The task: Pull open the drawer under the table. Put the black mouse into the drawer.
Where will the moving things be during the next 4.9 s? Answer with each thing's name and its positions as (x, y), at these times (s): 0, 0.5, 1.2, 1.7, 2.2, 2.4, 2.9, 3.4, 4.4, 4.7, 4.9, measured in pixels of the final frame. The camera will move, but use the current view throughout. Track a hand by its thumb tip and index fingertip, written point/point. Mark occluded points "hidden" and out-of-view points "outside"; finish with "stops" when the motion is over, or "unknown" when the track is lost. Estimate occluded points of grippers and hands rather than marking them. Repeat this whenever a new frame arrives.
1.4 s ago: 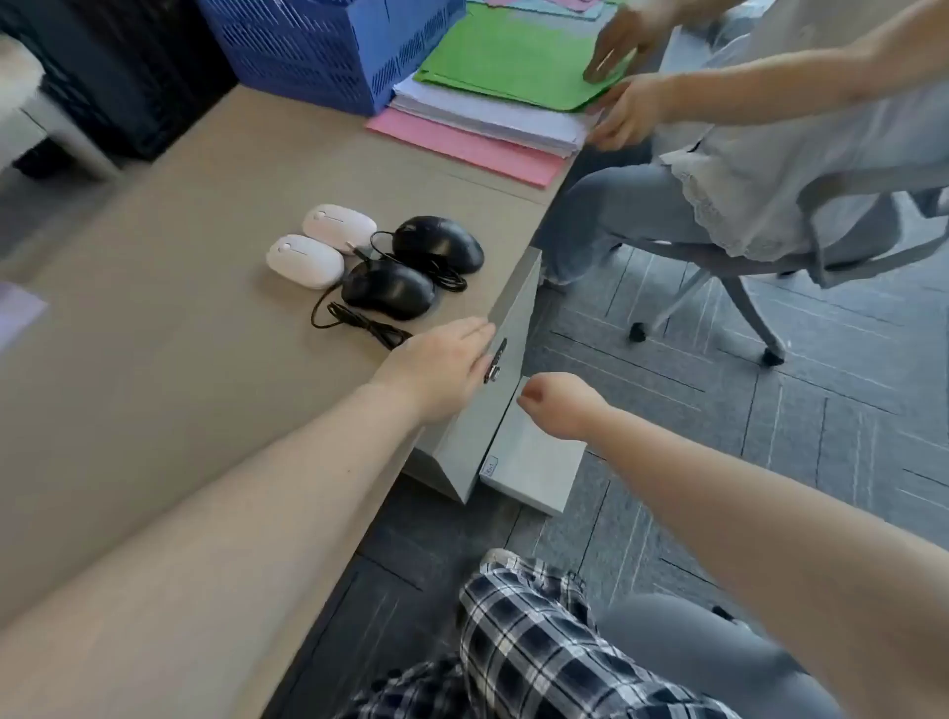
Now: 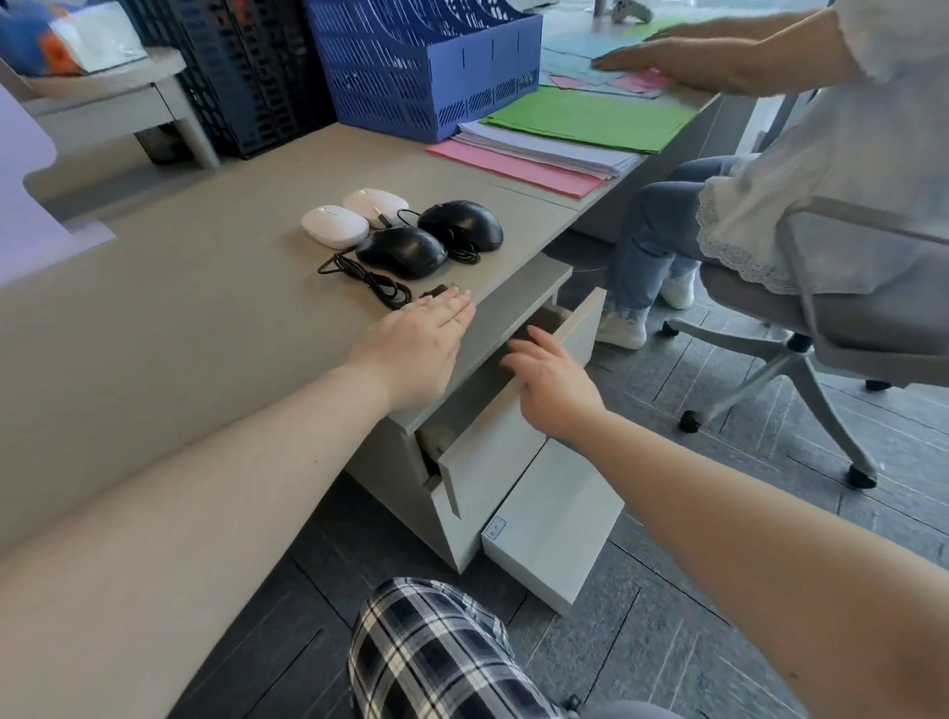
light wooden drawer: (512, 408) (543, 427) (592, 464) (604, 467) stops
black wired mouse: (402, 252) (402, 252) (402, 252) (402, 252) (409, 250) (417, 250) (452, 273) (589, 379) (527, 423) (527, 421) (523, 429)
black wired mouse: (461, 227) (461, 227) (461, 227) (461, 227) (457, 226) (447, 227) (492, 247) (600, 338) (542, 391) (544, 387) (552, 391)
left hand: (453, 338)/(466, 300) (458, 364)/(457, 309) (451, 387)/(444, 333) (428, 318)/(417, 303) (448, 260)/(394, 229) (453, 263)/(408, 229) (457, 288)/(449, 251) (580, 398)/(582, 337) (553, 445)/(533, 416) (553, 439)/(526, 401) (542, 406)/(523, 395)
right hand: (531, 381)/(502, 356) (594, 414)/(600, 438) (718, 481)/(729, 502) (623, 417)/(627, 425) (469, 236)/(476, 196) (443, 243)/(445, 195) (488, 261)/(495, 216) (602, 359)/(603, 317) (550, 411)/(545, 370) (551, 407)/(547, 368) (556, 373)/(558, 369)

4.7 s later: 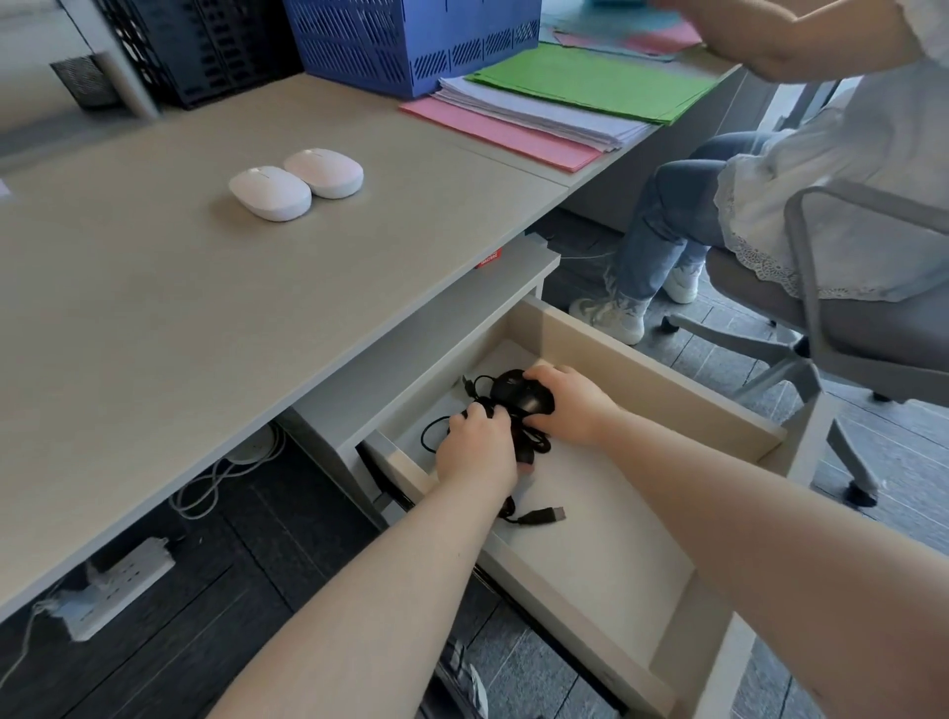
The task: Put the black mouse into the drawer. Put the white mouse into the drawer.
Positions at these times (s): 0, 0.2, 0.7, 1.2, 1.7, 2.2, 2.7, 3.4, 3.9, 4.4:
white wireless mouse: (270, 193) (270, 193) (270, 193) (282, 191) (307, 229) (548, 407) (586, 494) (592, 496) (597, 501) (599, 521)
pinkish-white wireless mouse: (323, 172) (323, 172) (323, 172) (317, 167) (344, 197) (606, 353) (617, 453) (602, 461) (602, 460) (629, 483)
left hand: (525, 458)/(497, 411) (511, 422)/(492, 406) (337, 221)/(294, 191) (333, 203)/(258, 155) (355, 240)/(273, 192) (606, 429)/(517, 355) (638, 517)/(574, 452) (652, 540)/(548, 444) (645, 543)/(539, 450) (589, 455)/(559, 437)
right hand: (526, 419)/(525, 373) (532, 382)/(536, 377) (389, 204)/(399, 188) (306, 175)/(330, 139) (339, 214)/(360, 176) (601, 372)/(622, 305) (608, 476)/(611, 413) (604, 489)/(619, 447) (607, 476)/(620, 446) (711, 453)/(694, 422)

